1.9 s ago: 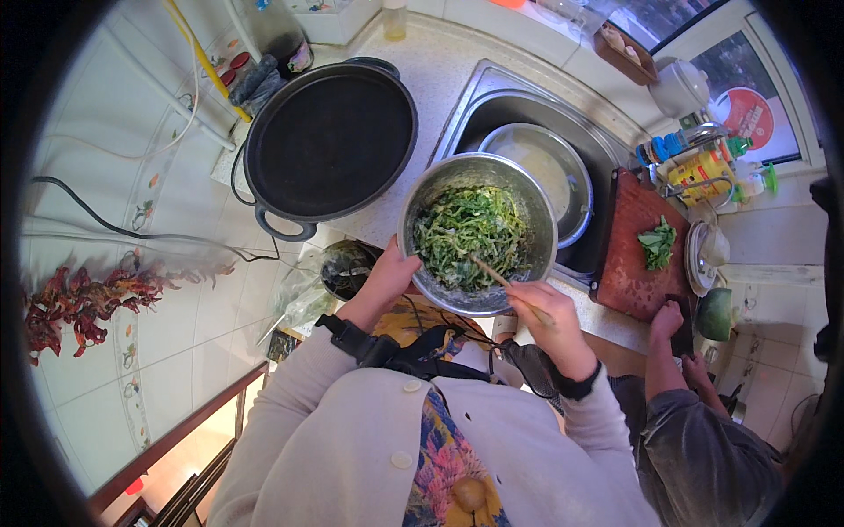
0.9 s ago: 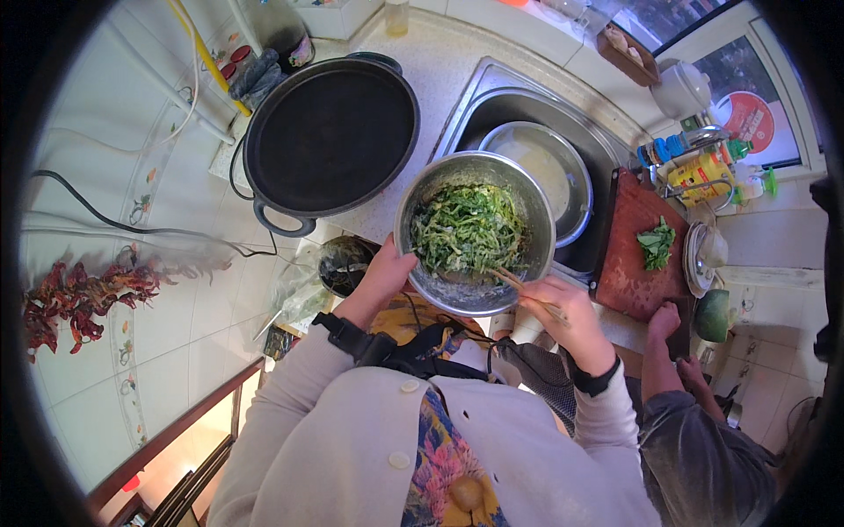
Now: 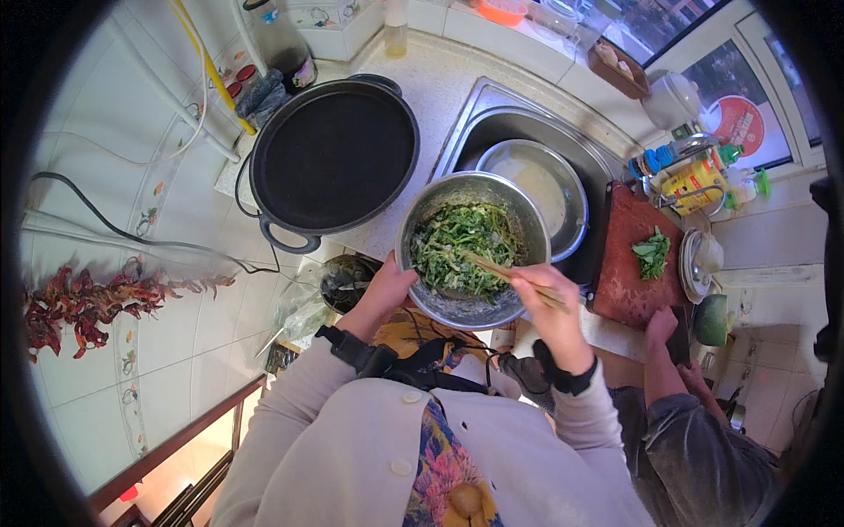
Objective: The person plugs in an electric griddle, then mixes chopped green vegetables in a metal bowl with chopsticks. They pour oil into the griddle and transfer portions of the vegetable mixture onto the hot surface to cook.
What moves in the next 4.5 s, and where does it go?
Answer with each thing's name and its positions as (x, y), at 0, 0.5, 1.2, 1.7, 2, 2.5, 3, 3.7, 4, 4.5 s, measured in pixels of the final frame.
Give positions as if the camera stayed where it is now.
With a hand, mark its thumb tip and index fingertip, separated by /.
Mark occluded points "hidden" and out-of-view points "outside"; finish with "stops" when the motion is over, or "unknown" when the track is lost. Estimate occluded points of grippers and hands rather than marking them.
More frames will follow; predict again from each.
metal bowl of chopped greens: (472, 250) (468, 250) (455, 246) (448, 246) (455, 251) (465, 255) (463, 249) (183, 295) (185, 316) (204, 347)
pair of wooden chopsticks: (517, 281) (506, 262) (492, 300) (565, 294) (563, 288) (551, 273) (562, 274) (202, 352) (202, 392) (237, 406)
left hand: (417, 274)/(414, 248) (411, 279)/(415, 259) (396, 273)/(399, 249) (394, 266)/(396, 258) (402, 276)/(405, 276) (416, 290)/(418, 284) (395, 286)/(401, 264) (191, 374)/(189, 358) (198, 385)/(204, 371) (228, 420)/(234, 411)
right hand: (519, 283)/(520, 276) (508, 259)/(507, 256) (494, 331)/(495, 313) (583, 292)/(570, 288) (590, 292)/(577, 288) (577, 272)/(567, 269) (561, 290)/(573, 237) (418, 156)/(410, 154) (400, 149)/(392, 143) (389, 42)/(416, 27)

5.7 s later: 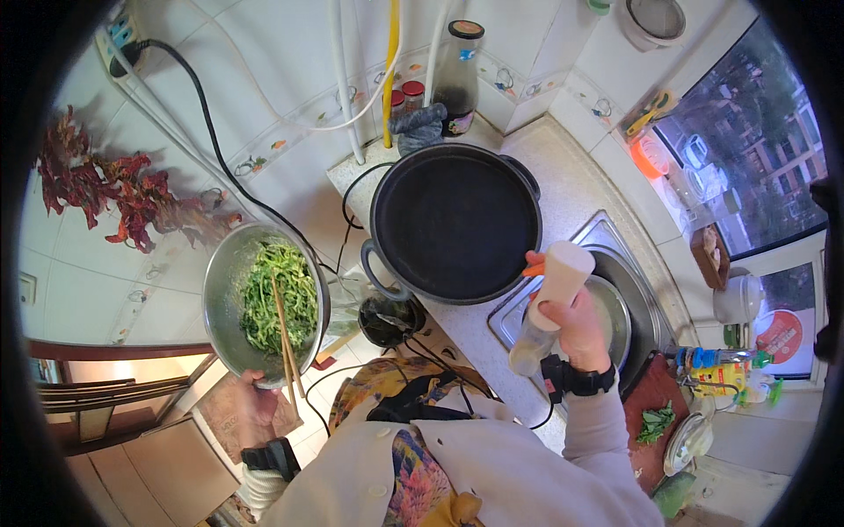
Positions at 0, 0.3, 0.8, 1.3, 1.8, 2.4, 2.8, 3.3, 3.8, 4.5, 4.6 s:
metal bowl of chopped greens: (266, 304) (263, 304) (264, 314) (262, 319) (260, 325) (257, 333) (259, 333) (262, 329) stops
pair of wooden chopsticks: (287, 345) (285, 346) (288, 357) (287, 361) (286, 369) stops
oil spray bottle with white top: (549, 308) (517, 322) (515, 325) (546, 307) (557, 302) (531, 311) (564, 309) (578, 321) (563, 342) (525, 361) (521, 361)
left hand: (257, 369)/(261, 357) (256, 369)/(257, 352) (253, 378)/(255, 365) (253, 384)/(256, 371) (254, 391)/(255, 380) (254, 399)/(255, 385) (254, 399)/(255, 386) (255, 396)/(258, 381) stops
right hand: (544, 307)/(541, 259) (511, 316)/(510, 288) (511, 313)/(510, 292) (554, 281)/(553, 265) (556, 278)/(557, 269) (530, 290)/(529, 279) (565, 282)/(565, 275) (581, 292)/(582, 283) (565, 321)/(564, 314) (516, 350)/(519, 341) (513, 351)/(515, 342)

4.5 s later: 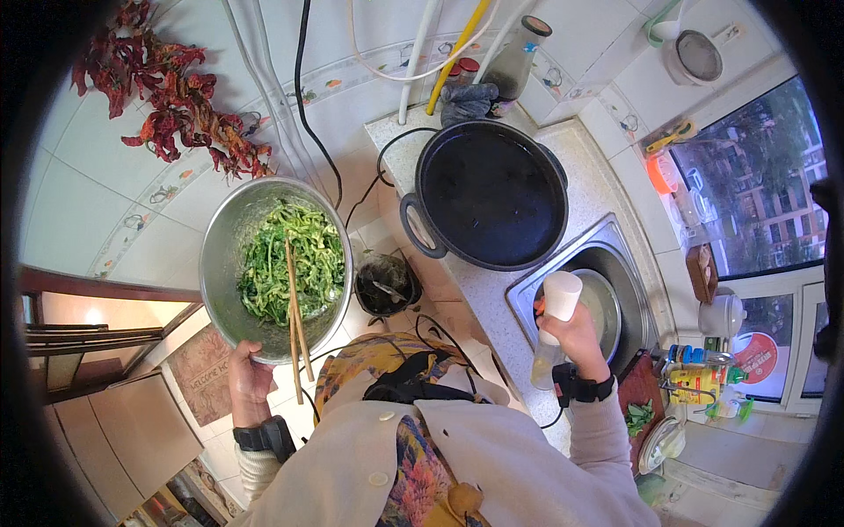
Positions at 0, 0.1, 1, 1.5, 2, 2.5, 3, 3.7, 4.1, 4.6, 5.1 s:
metal bowl of chopped greens: (277, 270) (277, 270) (276, 271) (277, 274) (272, 278) (272, 279) (273, 280) (268, 285) (274, 275) (283, 259) (298, 244)
pair of wooden chopsticks: (297, 320) (297, 320) (297, 322) (298, 325) (297, 329) (297, 330) (297, 331) (293, 335) (296, 329) (295, 313) (292, 295)
oil spray bottle with white top: (554, 328) (551, 328) (582, 326) (593, 300) (595, 283) (596, 279) (595, 256) (560, 237) (556, 233) (528, 273) (558, 326)
left hand: (254, 341)/(258, 324) (254, 341)/(258, 325) (255, 342)/(258, 326) (256, 346)/(258, 330) (257, 353)/(256, 341) (257, 356)/(257, 338) (258, 357)/(257, 338) (253, 361)/(252, 341) (252, 351)/(250, 334) (248, 327)/(250, 305) (252, 304)/(264, 290)
right hand: (542, 319)/(545, 311) (540, 319)/(542, 311) (576, 312)/(576, 303) (588, 280)/(591, 272) (589, 266)/(590, 257) (592, 256)/(592, 251) (592, 235)/(592, 227) (553, 219)/(553, 211) (547, 211)/(549, 206) (511, 260)/(518, 250) (551, 316)/(567, 301)

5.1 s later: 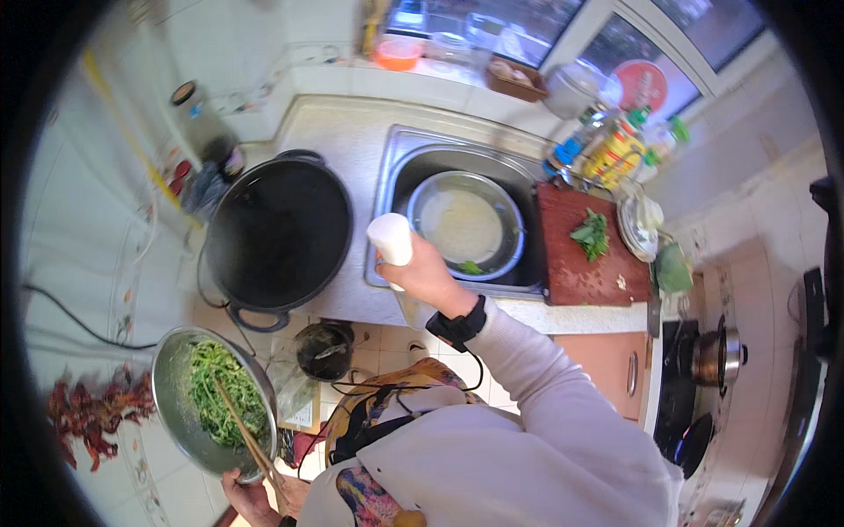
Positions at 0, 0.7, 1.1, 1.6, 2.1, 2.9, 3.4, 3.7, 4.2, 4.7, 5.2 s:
metal bowl of chopped greens: (215, 403) (245, 376) (256, 387) (281, 404) (291, 353) (292, 326) (268, 321) stops
pair of wooden chopsticks: (248, 436) (280, 425) (298, 425) (331, 423) (341, 380) (359, 271) (335, 311) (324, 310) (320, 303) (317, 278) (297, 238)
oil spray bottle with white top: (401, 266) (587, 205) (435, 156) (363, 112) (358, 121) stops
left hand: (234, 468)/(233, 451) (263, 456)/(256, 433) (286, 463)/(269, 439) (328, 471)/(304, 453) (322, 432)/(295, 418) (286, 401)/(260, 374) (255, 394)/(232, 365) (252, 394)/(231, 366) (248, 394)/(227, 372) (246, 394)/(227, 373) (242, 389)/(227, 370)
right hand: (384, 267)/(387, 241) (569, 199)/(578, 184) (417, 161)/(423, 138) (348, 125)/(350, 110) (396, 263)/(366, 220) (356, 266)/(353, 262) (336, 293)/(330, 296) (323, 290)/(319, 298) (318, 286)/(315, 298) (328, 252)/(318, 267) (326, 197)/(304, 217)

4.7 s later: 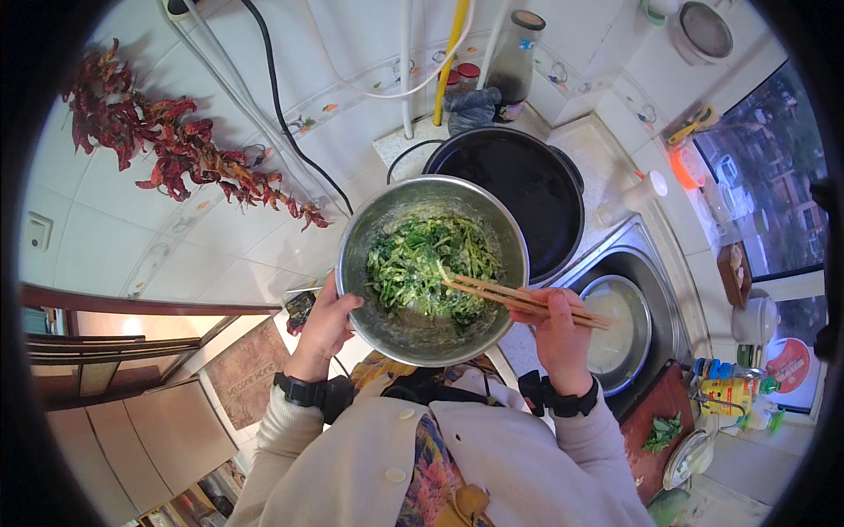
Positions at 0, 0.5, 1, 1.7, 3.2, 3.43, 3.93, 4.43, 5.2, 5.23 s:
metal bowl of chopped greens: (433, 270) (433, 267) (430, 266) (404, 258) (448, 264) stops
pair of wooden chopsticks: (525, 300) (572, 286) (603, 295) (521, 326) (542, 289) (545, 291) (532, 276) (541, 260) (559, 280) (560, 282)
left hand: (359, 300)/(357, 265) (359, 292)/(360, 264) (360, 292)/(358, 267) (354, 300)/(363, 290) (391, 310)/(385, 277) (392, 310)/(388, 279) (396, 306)/(394, 276) (397, 305)/(389, 268) (397, 307)/(397, 281) (396, 308)/(398, 285)
right hand: (555, 295)/(533, 294) (624, 291)/(594, 280) (660, 313)/(621, 296) (516, 321)/(506, 309) (565, 280)/(547, 279) (571, 285)/(553, 282) (579, 287)/(562, 284) (564, 281)/(578, 272) (605, 284)/(585, 278) (604, 286)/(583, 281)

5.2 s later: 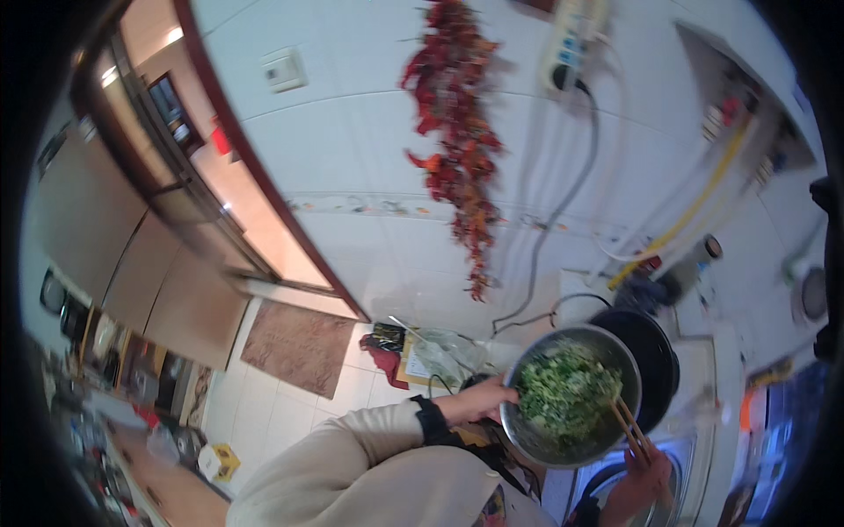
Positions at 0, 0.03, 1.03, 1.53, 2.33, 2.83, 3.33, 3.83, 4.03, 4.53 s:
metal bowl of chopped greens: (570, 394) (571, 395) (551, 392) stops
pair of wooden chopsticks: (638, 441) (638, 443) (632, 457) stops
left hand: (518, 399)/(524, 381) (516, 399)/(522, 384) (493, 397)/(499, 390) stops
right hand: (664, 456)/(654, 448) (664, 457)/(651, 449) (643, 461)/(633, 451) (644, 461)/(631, 452) (646, 463)/(634, 453) stops

